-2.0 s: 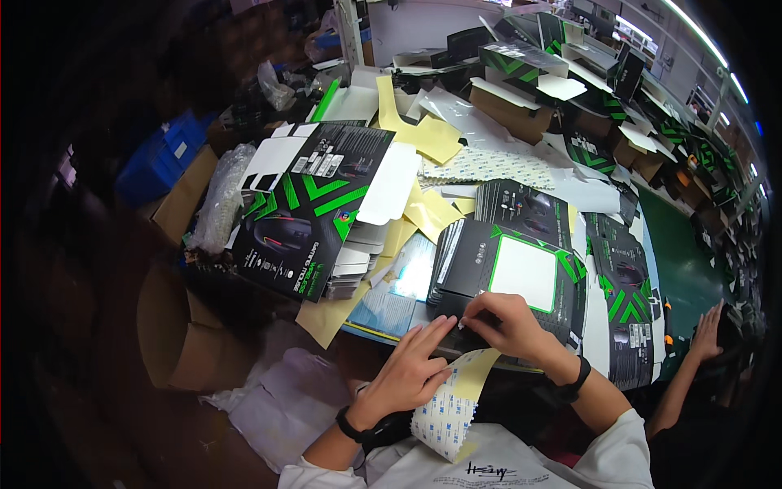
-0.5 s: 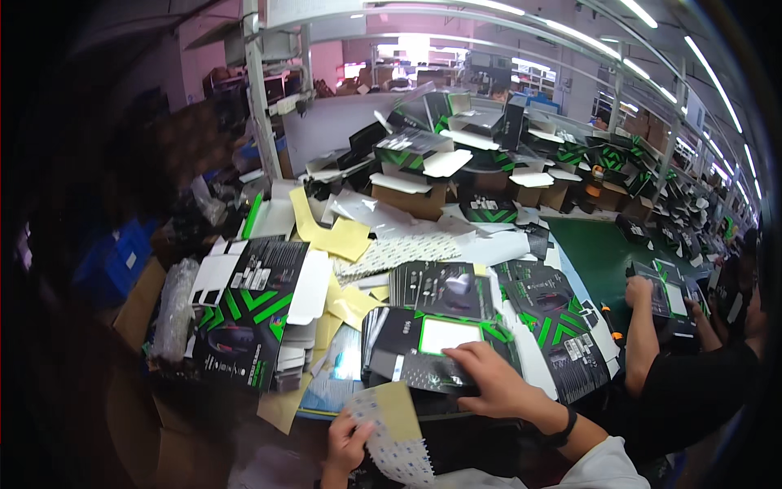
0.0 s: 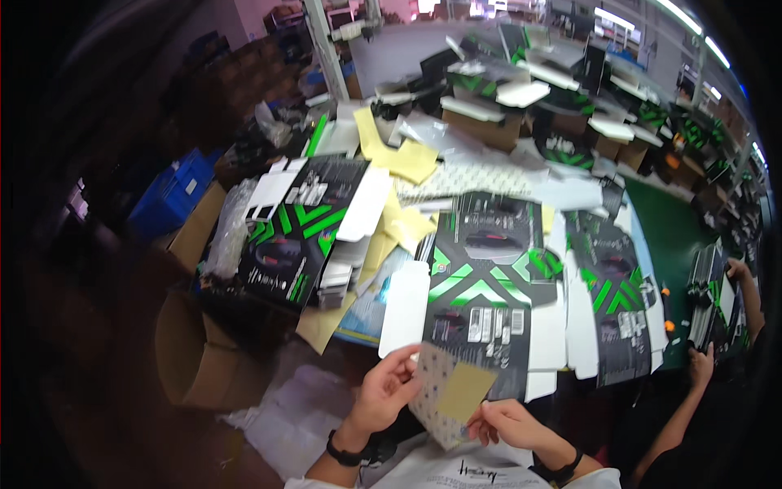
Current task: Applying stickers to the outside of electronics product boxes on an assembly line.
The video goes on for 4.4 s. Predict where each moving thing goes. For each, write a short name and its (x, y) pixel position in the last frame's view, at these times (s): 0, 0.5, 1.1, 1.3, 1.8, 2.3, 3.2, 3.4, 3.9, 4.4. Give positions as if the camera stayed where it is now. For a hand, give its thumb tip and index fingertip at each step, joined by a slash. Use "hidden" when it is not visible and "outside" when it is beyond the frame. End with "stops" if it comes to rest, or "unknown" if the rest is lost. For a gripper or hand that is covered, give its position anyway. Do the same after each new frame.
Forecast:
yellow sticker backing sheet: (448, 395) (469, 398) (483, 358) (479, 360) (476, 360) (468, 354) (485, 366) (496, 373) (453, 377) (476, 342)
flat black and green mouse box: (477, 306) (477, 306) (477, 306) (477, 306) (477, 306) (484, 288) (612, 294) stops
left hand: (417, 381)/(419, 353) (458, 369)/(468, 376) (462, 343)/(462, 331) (461, 345)/(460, 332) (458, 347)/(459, 334) (446, 345)/(451, 336) (442, 383)/(447, 342) (457, 393)/(464, 357) (433, 358)/(453, 350) (453, 352)/(458, 362)
right hand: (485, 402)/(469, 420) (487, 419)/(471, 411) (529, 293)/(530, 281) (526, 294)/(527, 282) (521, 313)/(522, 278) (514, 338)/(539, 301) (638, 315)/(651, 308) (631, 319)/(649, 293) outside outside/(621, 475)

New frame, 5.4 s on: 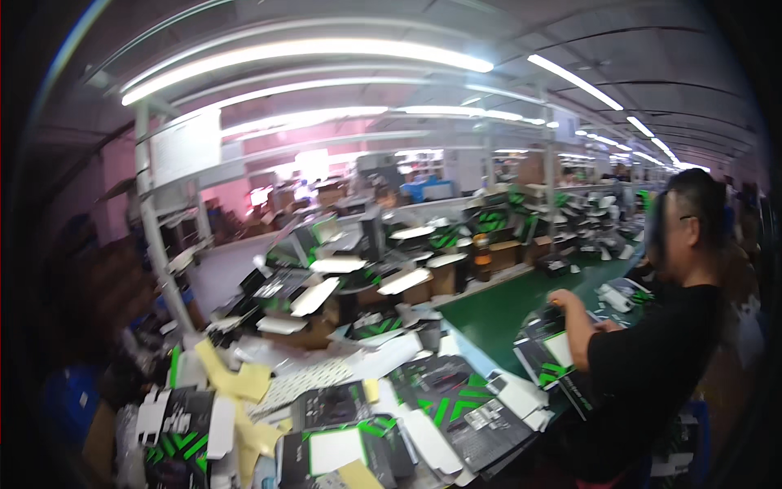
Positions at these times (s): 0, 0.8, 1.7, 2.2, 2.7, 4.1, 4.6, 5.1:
yellow sticker backing sheet: (354, 478) outside outside (340, 473) (338, 471) (355, 471) (335, 472) (330, 472)
small adhesive sticker: hidden hidden outside (404, 471) stops
left hand: outside outside outside (331, 477)/(337, 480) (330, 478)/(336, 480) outside (322, 471)/(328, 471) (319, 475)/(324, 473)
right hand: outside outside outside (407, 467)/(419, 467) (419, 473)/(430, 465) outside (387, 408)/(397, 408) (388, 414)/(395, 412)

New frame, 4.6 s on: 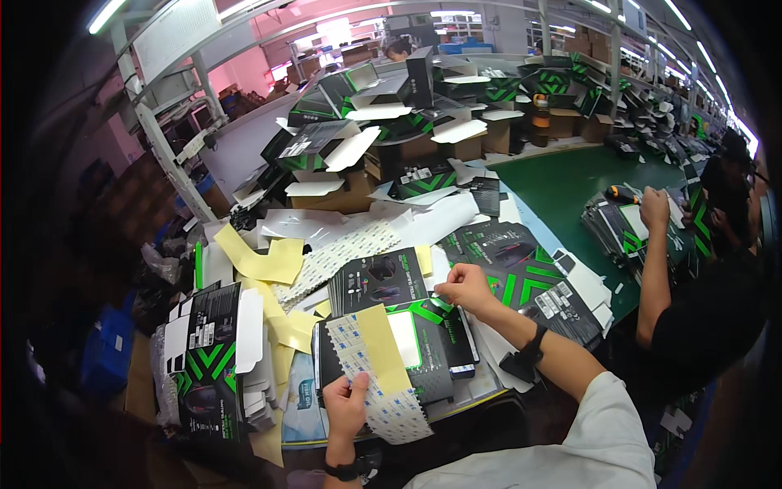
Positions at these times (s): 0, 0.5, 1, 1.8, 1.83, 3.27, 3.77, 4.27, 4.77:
yellow sticker backing sheet: (379, 373) (373, 373) (388, 381) (360, 439) (356, 441) (347, 446) (347, 450) (347, 454) (357, 431)
flat black and green mouse box: (401, 346) (401, 346) (401, 346) (401, 346) (401, 346) (382, 355) (380, 312) (421, 261) (354, 380)
left hand: (364, 374)/(370, 371) (361, 379)/(366, 374) (373, 390)/(386, 387) (357, 437)/(375, 435) (353, 438)/(371, 435) (336, 450)/(347, 444) (339, 470)/(341, 444) (332, 474)/(348, 456) (358, 453)/(369, 443)
right hand: (438, 287)/(450, 287) (437, 294)/(445, 291) (429, 415)/(399, 411) (393, 460)/(378, 460) (390, 460)/(372, 459) (368, 410)/(352, 367) (430, 382)/(403, 333) (534, 316)/(515, 303) (428, 487)/(407, 482)

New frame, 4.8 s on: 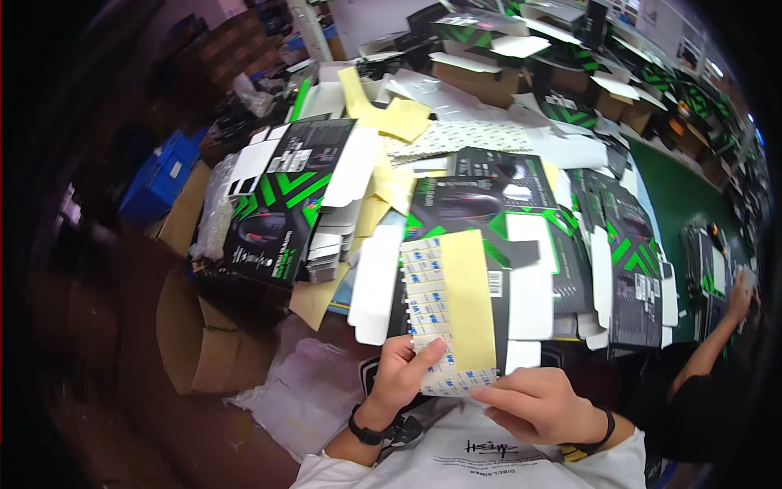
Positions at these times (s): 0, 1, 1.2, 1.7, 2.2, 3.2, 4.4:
yellow sticker backing sheet: (450, 315) (474, 344) (464, 327) (452, 311) (454, 310) (449, 310) (481, 273)
flat black and green mouse box: (455, 263) (455, 263) (455, 263) (455, 263) (455, 263) (467, 247) (638, 269)
small adhesive sticker: hidden hidden (537, 343) (517, 256) (514, 257) hidden hidden
left hand: (435, 341)/(449, 334) (457, 337)/(484, 343) (446, 336)/(468, 336) (448, 327)/(457, 326) (450, 326)/(459, 326) (430, 328)/(440, 314) (466, 308)/(470, 298)
right hand: (493, 409)/(479, 395) (494, 379)/(493, 374) (539, 342)/(551, 329) (519, 255)/(522, 244) (517, 257)/(520, 244) (499, 332)/(505, 300) (597, 308)/(610, 289)

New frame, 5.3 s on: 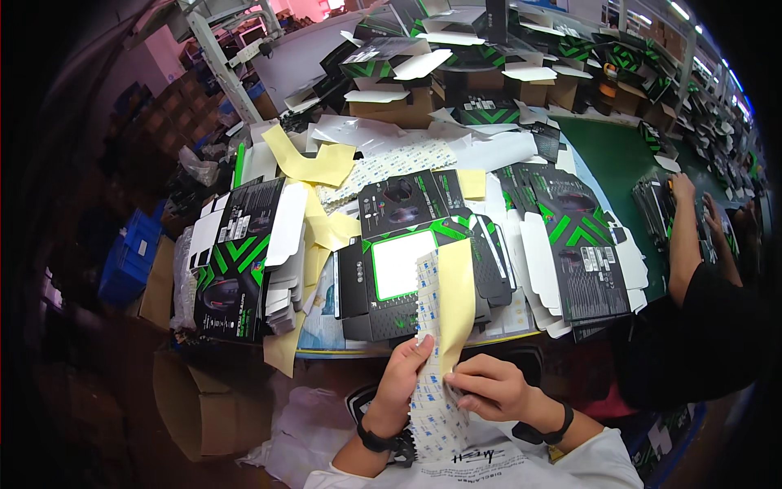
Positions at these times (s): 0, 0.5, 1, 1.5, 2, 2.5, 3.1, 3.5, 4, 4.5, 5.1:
yellow sticker backing sheet: (442, 348) (405, 309) (404, 295) (403, 285) (434, 321) (471, 333) (498, 320) (501, 321) (367, 286) (387, 275) (387, 274)
small adhesive sticker: hidden (514, 297) (484, 294) (485, 295) (488, 284) stops
small adhesive sticker: hidden hidden hidden hidden hidden hidden hidden hidden (484, 248) (457, 221) (454, 224)
left hand: (426, 336)/(448, 341) (381, 303)/(398, 302) (394, 301)/(404, 304) (394, 300)/(405, 302) (426, 344)/(441, 344) (451, 355)/(466, 358) (496, 372)/(494, 361) (492, 354)/(500, 341) (363, 320)/(369, 308) (378, 297)/(384, 289) (379, 294)/(385, 284)
right hand: (460, 394)/(452, 381) (515, 307)/(526, 300) (489, 290)/(497, 293) (498, 291)/(514, 289) (440, 390)/(454, 375) (473, 408)/(482, 398) (517, 389)/(518, 380) (528, 389)/(530, 377) (500, 253)/(496, 244) (459, 215)/(465, 213) (458, 217)/(464, 217)

